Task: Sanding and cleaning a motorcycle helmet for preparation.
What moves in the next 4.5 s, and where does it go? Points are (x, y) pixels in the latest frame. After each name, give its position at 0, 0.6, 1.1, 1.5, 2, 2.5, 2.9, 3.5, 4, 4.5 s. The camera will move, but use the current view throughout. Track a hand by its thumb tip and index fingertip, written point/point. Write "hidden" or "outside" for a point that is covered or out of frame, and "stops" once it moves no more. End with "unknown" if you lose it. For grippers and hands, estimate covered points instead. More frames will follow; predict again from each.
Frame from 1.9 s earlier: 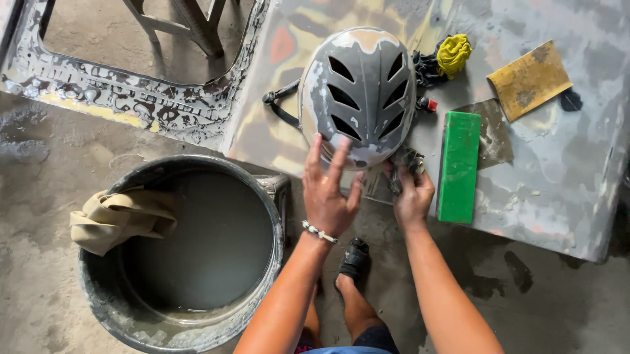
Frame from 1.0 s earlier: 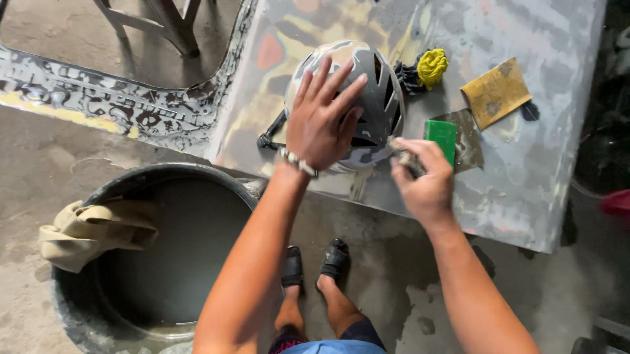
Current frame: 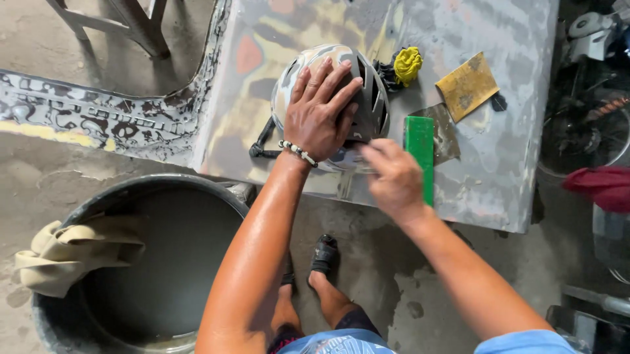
gray patchy vented helmet: (331, 106) (331, 104) (334, 102) (331, 103) (349, 98) (351, 101) (356, 103) (352, 105) (358, 106) (354, 118)
small folded gray sandpaper: (362, 153) (377, 158) (377, 144) (374, 155) (408, 113) (408, 128) (402, 127) (385, 104) (392, 104) (403, 140)
left hand: (349, 109)/(357, 80) (343, 104)/(354, 75) (354, 110)/(356, 75) (353, 109)/(338, 61) (356, 112)/(295, 74) (354, 62)/(310, 52) (349, 56)/(334, 39) (356, 68)/(339, 47) (373, 85)/(366, 60) (364, 87)/(363, 71)
right hand: (367, 167)/(359, 150) (376, 163)/(368, 146) (380, 152)/(376, 129) (379, 162)/(371, 136) (405, 118)/(401, 108) (406, 132)/(396, 110) (401, 137)/(399, 102) (386, 124)/(387, 87) (381, 123)/(387, 95) (406, 150)/(411, 129)

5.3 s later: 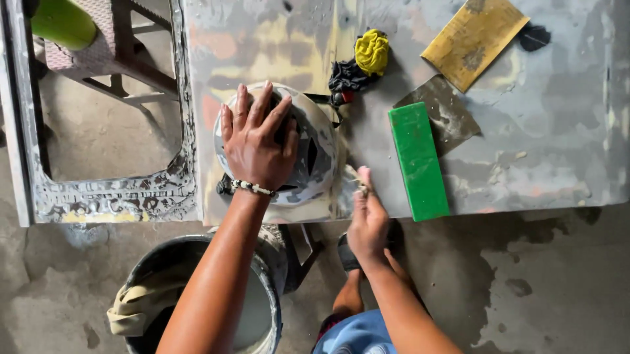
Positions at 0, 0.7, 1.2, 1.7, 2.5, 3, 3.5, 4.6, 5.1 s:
small folded gray sandpaper: (356, 181) (333, 139) (326, 128) (319, 122) (301, 128) (293, 110) (297, 91) (332, 141) (361, 191)
left hand: (292, 129)/(289, 98) (290, 134)/(287, 98) (292, 137)/(289, 104) (291, 134)/(288, 99) (287, 135)/(278, 92) (284, 134)/(262, 82) (293, 131)/(281, 88) (284, 133)/(278, 94) (261, 122)/(266, 86)
right hand: (353, 190)/(357, 168) (331, 161)/(330, 138) (325, 154)/(320, 128) (325, 142)/(319, 118) (306, 129)/(297, 100) (302, 125)/(290, 104) (307, 115)/(299, 96) (333, 161)/(328, 136) (372, 188)/(363, 170)

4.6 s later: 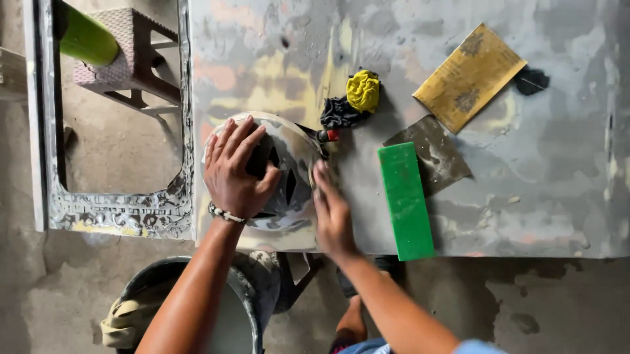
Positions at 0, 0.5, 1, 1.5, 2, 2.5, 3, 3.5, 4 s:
gray patchy vented helmet: (264, 170) (263, 175) (271, 186) (259, 197) (253, 197) (257, 191) (253, 192) (245, 189) (245, 185)
small folded gray sandpaper: (319, 173) (349, 222) (332, 228) (322, 236) (317, 236) (320, 230) (325, 221) (313, 223) (311, 207)
left hand: (268, 165)/(263, 128) (247, 154)/(254, 120) (255, 144)/(257, 127) (240, 192)/(221, 178) (216, 191)/(217, 185) (262, 197)/(212, 165) (286, 248)/(221, 170) (264, 206)/(204, 155) (268, 189)/(208, 144)
right hand: (318, 192)/(315, 168) (360, 220)/(353, 201) (326, 215)/(323, 201) (306, 236)/(313, 208) (305, 230)/(309, 213) (307, 224)/(312, 207) (311, 214)/(313, 189) (286, 231)/(297, 196) (273, 217)/(294, 193)

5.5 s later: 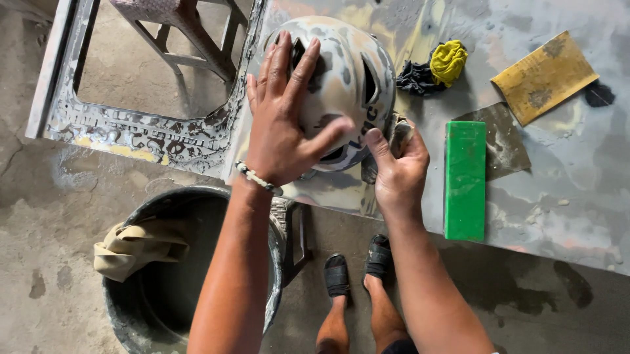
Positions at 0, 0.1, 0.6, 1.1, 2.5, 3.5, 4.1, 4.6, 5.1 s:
gray patchy vented helmet: (329, 93) (331, 93) (332, 87) (338, 96) (338, 115) (306, 110) (272, 106) (327, 129) (346, 122)
small folded gray sandpaper: (394, 141) (399, 137) (409, 127) (416, 121) (416, 114) (367, 89) (359, 115) (404, 124) (376, 144)
left hand: (352, 128)/(316, 47) (350, 150)/(320, 48) (367, 108)/(331, 47) (367, 139)/(349, 51) (370, 92)/(314, 54) (341, 120)/(295, 47) (316, 166)/(305, 136) (301, 125)/(293, 113) (327, 105)/(328, 112)
right hand: (368, 134)/(375, 120) (379, 127)/(383, 122) (374, 124)/(388, 108) (402, 112)/(394, 108) (398, 109)/(395, 99) (358, 101)/(372, 49) (340, 121)/(352, 79) (384, 134)/(400, 88) (377, 159)/(366, 121)

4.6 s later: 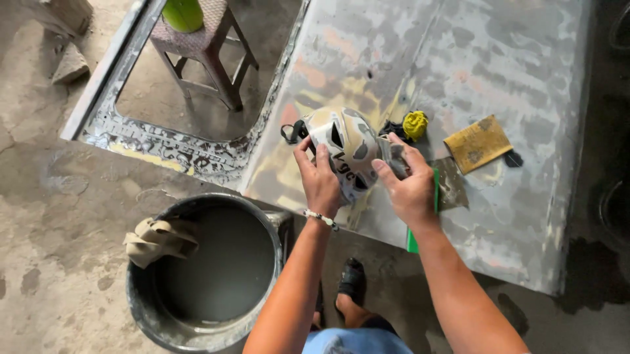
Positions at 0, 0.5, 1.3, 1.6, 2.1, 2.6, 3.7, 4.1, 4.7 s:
gray patchy vented helmet: (340, 152) (349, 152) (327, 147) (324, 146) (326, 141) (336, 144) (339, 151) (343, 149) (336, 143)
small folded gray sandpaper: (392, 157) (372, 168) (341, 158) hidden hidden hidden hidden (383, 162) (362, 172)
left hand: (321, 146)/(315, 138) (340, 137)/(336, 143) (329, 127)/(318, 110) (330, 131)/(320, 112) (344, 131)/(331, 108) (344, 130)/(331, 109) (341, 139)/(332, 116) (336, 137)/(328, 118) (336, 135)/(323, 113)
right hand: (378, 161)/(392, 135) (370, 179)/(369, 151) (351, 166)/(348, 137) (344, 171)/(341, 141) (353, 176)/(355, 146) (359, 172)/(360, 145) (364, 166)/(366, 137) (370, 163)/(378, 164) (355, 155)/(365, 164)

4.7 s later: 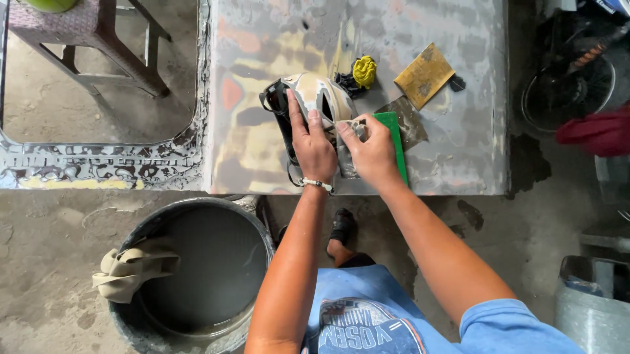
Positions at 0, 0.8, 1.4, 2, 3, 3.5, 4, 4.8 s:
small folded gray sandpaper: (348, 143) (346, 123) (350, 123) (351, 107) (346, 115) (363, 132) (341, 113) (330, 118)
left hand: (313, 112)/(289, 90) (309, 113)/(288, 92) (313, 109)/(290, 88) (314, 115)/(289, 95) (306, 117)/(281, 95) (306, 118)/(282, 97) (305, 121)/(284, 98) (295, 102)/(296, 82)
right hand: (337, 127)/(348, 133) (336, 117)/(350, 114) (336, 113)/(349, 94) (333, 111)/(348, 112) (336, 91)/(338, 92) (358, 115)/(365, 115) (331, 108)/(344, 103) (318, 117)/(330, 95)

